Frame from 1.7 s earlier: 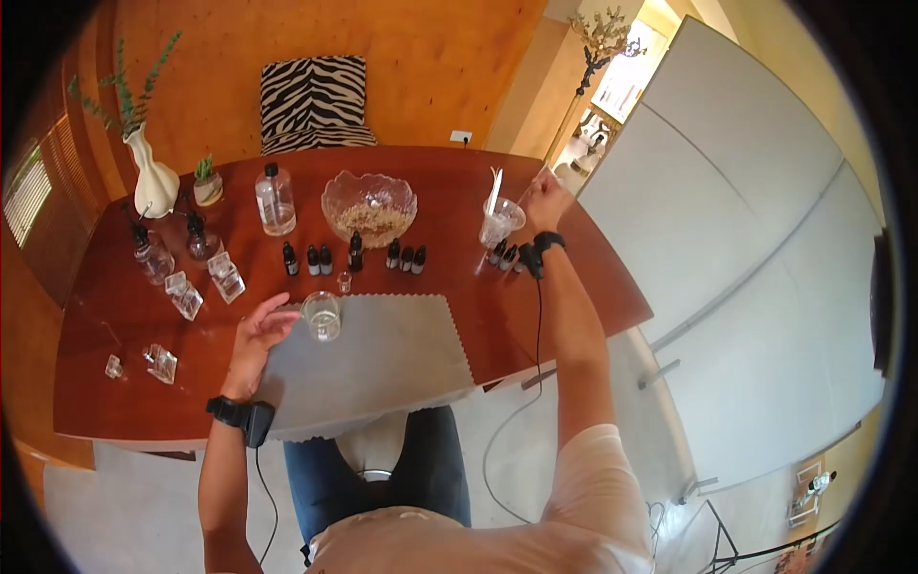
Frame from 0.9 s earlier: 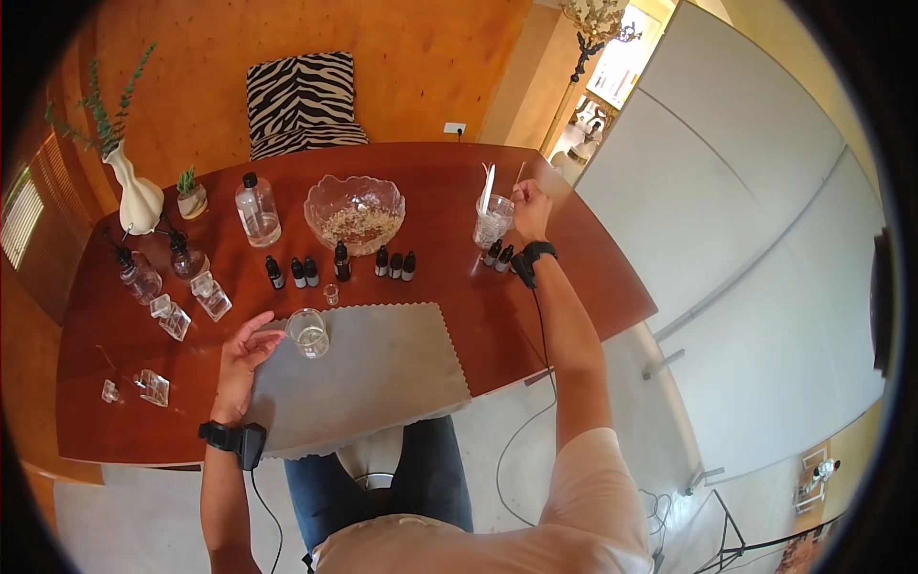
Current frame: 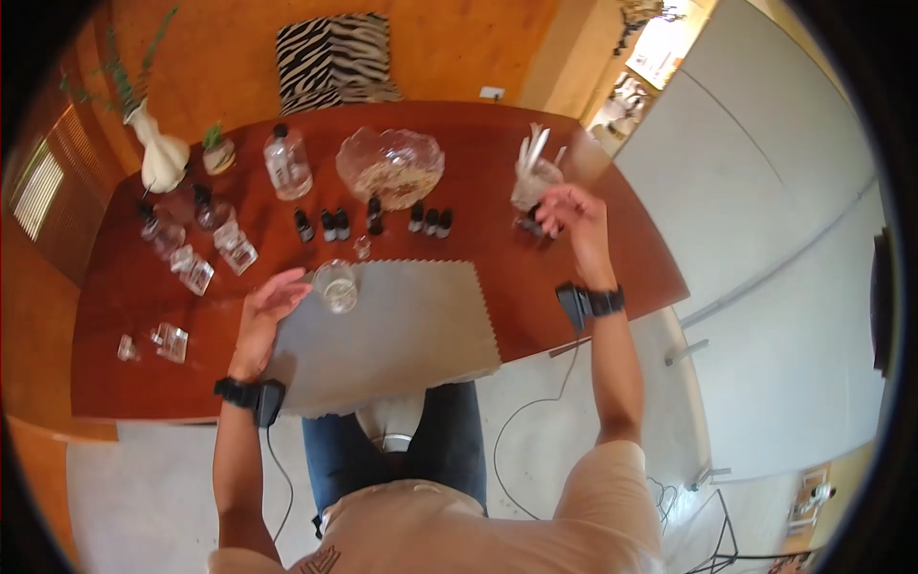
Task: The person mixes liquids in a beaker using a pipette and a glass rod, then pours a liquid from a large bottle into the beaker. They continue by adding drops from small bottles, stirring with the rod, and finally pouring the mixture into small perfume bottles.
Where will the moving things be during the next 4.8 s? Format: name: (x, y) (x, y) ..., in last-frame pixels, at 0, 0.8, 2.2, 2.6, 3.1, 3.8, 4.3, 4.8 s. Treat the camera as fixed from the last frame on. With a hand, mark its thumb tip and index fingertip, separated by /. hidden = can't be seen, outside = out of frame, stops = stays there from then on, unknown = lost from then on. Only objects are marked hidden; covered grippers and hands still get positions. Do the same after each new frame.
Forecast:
small dark dropper bottle: (555, 230) (555, 230) (555, 230) (559, 227) (475, 262) (309, 325) (304, 348) (312, 346)
black dropper cap: hidden hidden (564, 218) (566, 218) (490, 242) (319, 315) (315, 328) (313, 328)
left hand: (299, 300)/(304, 272) (303, 309)/(307, 276) (303, 307)/(311, 284) (304, 307)/(312, 285) (284, 292)/(292, 271) (332, 331)/(321, 309) (327, 353)/(328, 349) (317, 358)/(331, 366)
right hand: (556, 206)/(544, 197) (460, 314)/(471, 317) (560, 258)/(557, 241) (557, 230)/(559, 214) (466, 259)/(470, 255) (318, 304)/(327, 300) (309, 345)/(315, 328) (316, 341)/(311, 322)

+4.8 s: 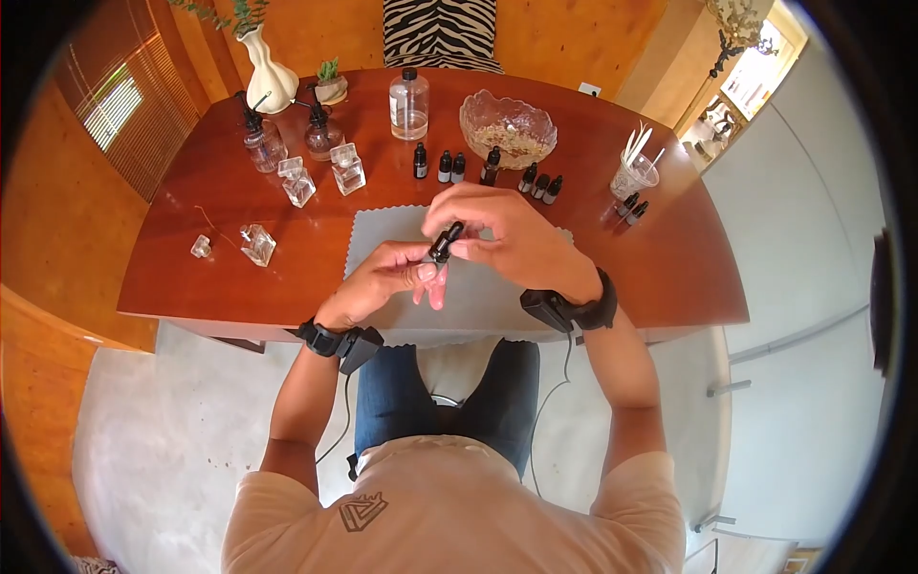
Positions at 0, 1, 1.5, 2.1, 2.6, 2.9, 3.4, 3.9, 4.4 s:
small dark dropper bottle: (436, 255) (406, 235) (427, 251) (432, 257) (449, 264) (470, 271) (602, 239) (648, 222) hidden
black dropper cap: (452, 232) (474, 179) (443, 228) (450, 240) (472, 248) (499, 255) (623, 234) (658, 212) hidden
left hand: (439, 268)/(444, 283) (411, 246)/(421, 255) (435, 267)/(444, 264) (446, 279)/(446, 268) (464, 286)/(459, 270) (481, 289)/(473, 271) (512, 285)/(513, 243) (482, 261)/(483, 232) (458, 253)/(460, 230)
right hand: (448, 247)/(445, 230) (462, 188)/(465, 182) (441, 247)/(438, 229) (439, 254)/(452, 239) (462, 257)/(482, 252) (486, 265)/(494, 251) (602, 237)/(602, 231) (649, 218)/(649, 217) (640, 214)/(639, 207)

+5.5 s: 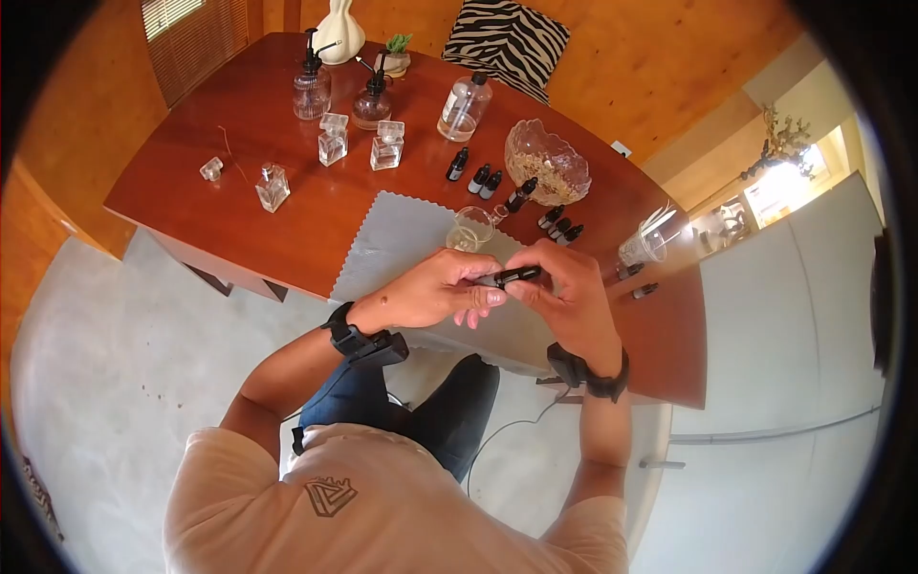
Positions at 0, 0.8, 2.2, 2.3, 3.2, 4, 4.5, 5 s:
small dark dropper bottle: (486, 280) (470, 298) (456, 271) (453, 274) (480, 287) (512, 300) (647, 291) (636, 287)
black dropper cap: (522, 273) (496, 279) (498, 256) (481, 265) (518, 286) (550, 301) (658, 281) hidden
left hand: (506, 294)/(497, 303) (474, 296)/(482, 320) (456, 286)/(467, 285) (462, 288)/(476, 286) (492, 309)/(501, 286) (510, 315)/(517, 295) (499, 323)/(511, 291) (483, 321)/(499, 297)
right hand: (513, 287)/(513, 266) (491, 295)/(486, 271) (488, 269)/(489, 250) (478, 277)/(477, 257) (501, 289)/(513, 270) (522, 305)/(529, 291) (650, 279)/(654, 276) (646, 272)/(650, 271)

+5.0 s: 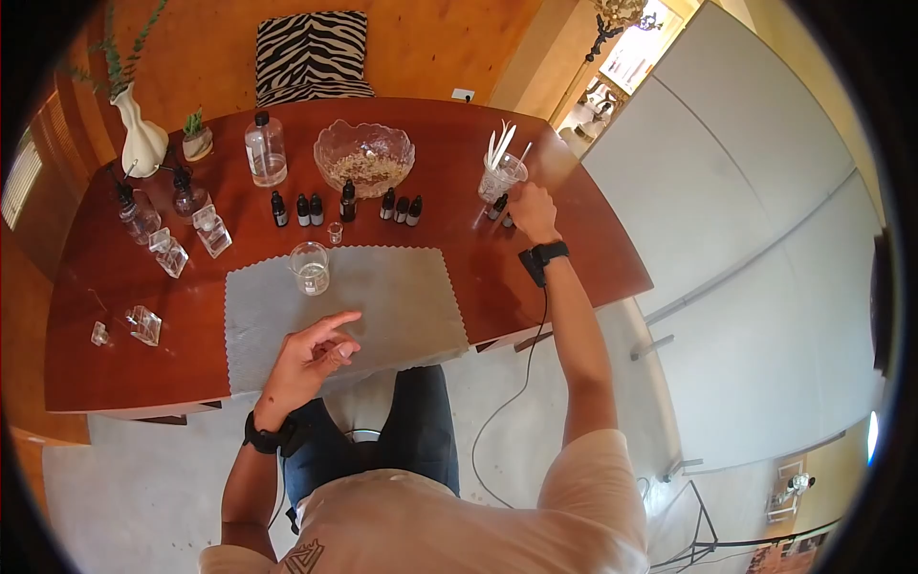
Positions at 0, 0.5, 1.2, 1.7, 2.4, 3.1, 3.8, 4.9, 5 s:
small dark dropper bottle: (495, 211) (461, 216) (341, 329) (331, 339) (310, 362) (282, 325) (300, 340) (319, 363) (318, 364)
black dropper cap: (503, 198) (478, 203) (350, 317) (341, 323) (301, 341) (315, 232) (307, 319) (320, 355) (326, 353)
left hand: (352, 347)/(356, 316) (347, 345)/(351, 312) (360, 336)/(362, 334) (348, 346)/(353, 348) (306, 371)/(331, 378) (289, 333)/(303, 336) (320, 347)/(323, 338) (346, 369)/(353, 359) (346, 370)/(353, 358)
right hand: (513, 199)/(517, 196) (470, 211)/(471, 208) (360, 327)/(347, 307) (358, 335)/(343, 320) (317, 356)/(306, 327) (311, 244)/(313, 232) (319, 329)/(315, 310) (337, 357)/(340, 332) (340, 358)/(348, 329)

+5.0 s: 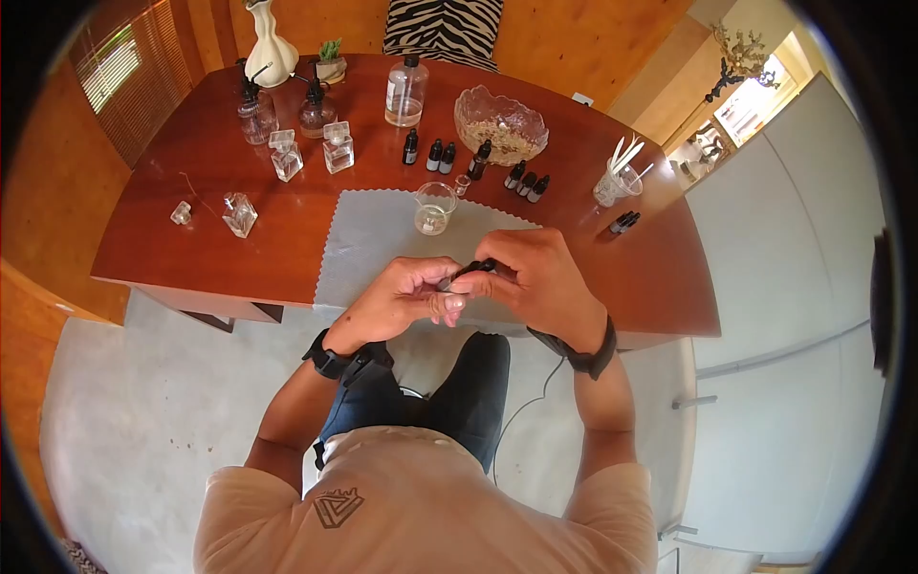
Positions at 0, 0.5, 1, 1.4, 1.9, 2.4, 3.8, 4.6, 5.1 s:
small dark dropper bottle: (448, 284) (451, 283) (451, 293) (469, 293) (623, 215) (608, 216) stops
black dropper cap: (480, 267) (477, 269) (474, 288) (503, 280) (636, 204) hidden (619, 208) stops
large clear bottle: (404, 93) (404, 93) (404, 93) (404, 93) (404, 93) (404, 93) (401, 90) (420, 164) (419, 246)
black screw cap: (410, 59) (410, 59) (410, 59) (410, 59) (410, 59) (410, 59) (408, 57) (462, 126) (481, 194)
left hand: (465, 301)/(471, 294) (464, 305)/(472, 289) (465, 310)/(473, 295) (489, 306)/(491, 290) (494, 303)/(496, 263) (481, 313)/(496, 283) (388, 154)/(400, 149) (427, 209)/(408, 125) (422, 298)/(425, 206)
right hand: (466, 287)/(482, 262) (466, 286)/(486, 271) (487, 289)/(493, 267) (495, 292)/(504, 276) (626, 205)/(631, 205) (621, 200)/(626, 197) (400, 65)/(415, 59) (449, 138)/(465, 130) (469, 210)/(469, 199)

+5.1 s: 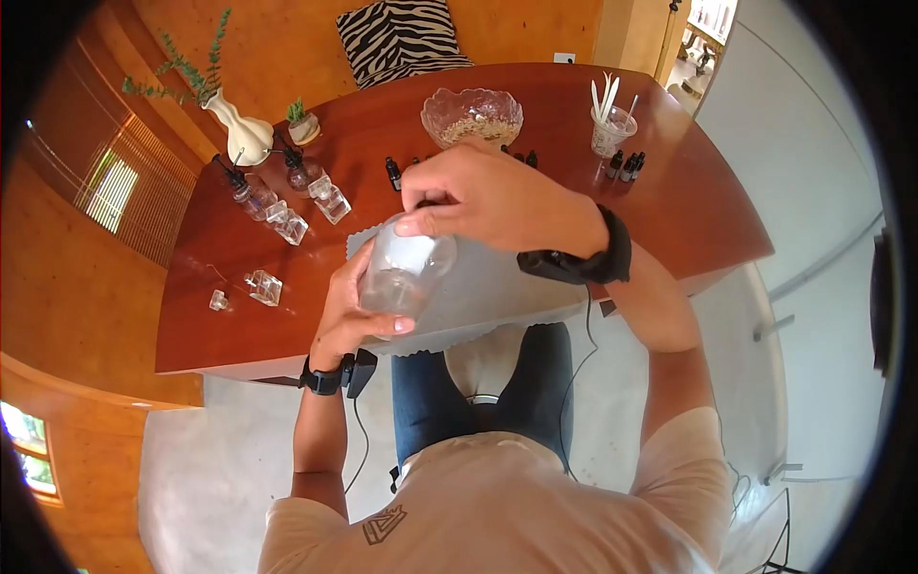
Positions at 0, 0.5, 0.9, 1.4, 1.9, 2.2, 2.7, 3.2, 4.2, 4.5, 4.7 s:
large clear bottle: (404, 273) (402, 304) (357, 274) (363, 244) (366, 235) (365, 233) (365, 229) stops
black screw cap: (426, 210) (425, 245) (487, 208) (510, 247) (511, 250) (510, 254) (512, 255) (512, 255) hidden hidden hidden
left hand: (412, 323)/(400, 234) (384, 353)/(407, 272) (361, 311)/(351, 242) (361, 283)/(358, 217) (360, 274)/(365, 208) (359, 270)/(369, 203) (356, 263)/(373, 197) (352, 260)/(372, 198) stops
right hand: (420, 230)/(422, 218) (425, 264)/(414, 254) (484, 211)/(473, 206) (513, 241)/(505, 240) (511, 243)/(504, 243) (510, 245)/(503, 245) stops

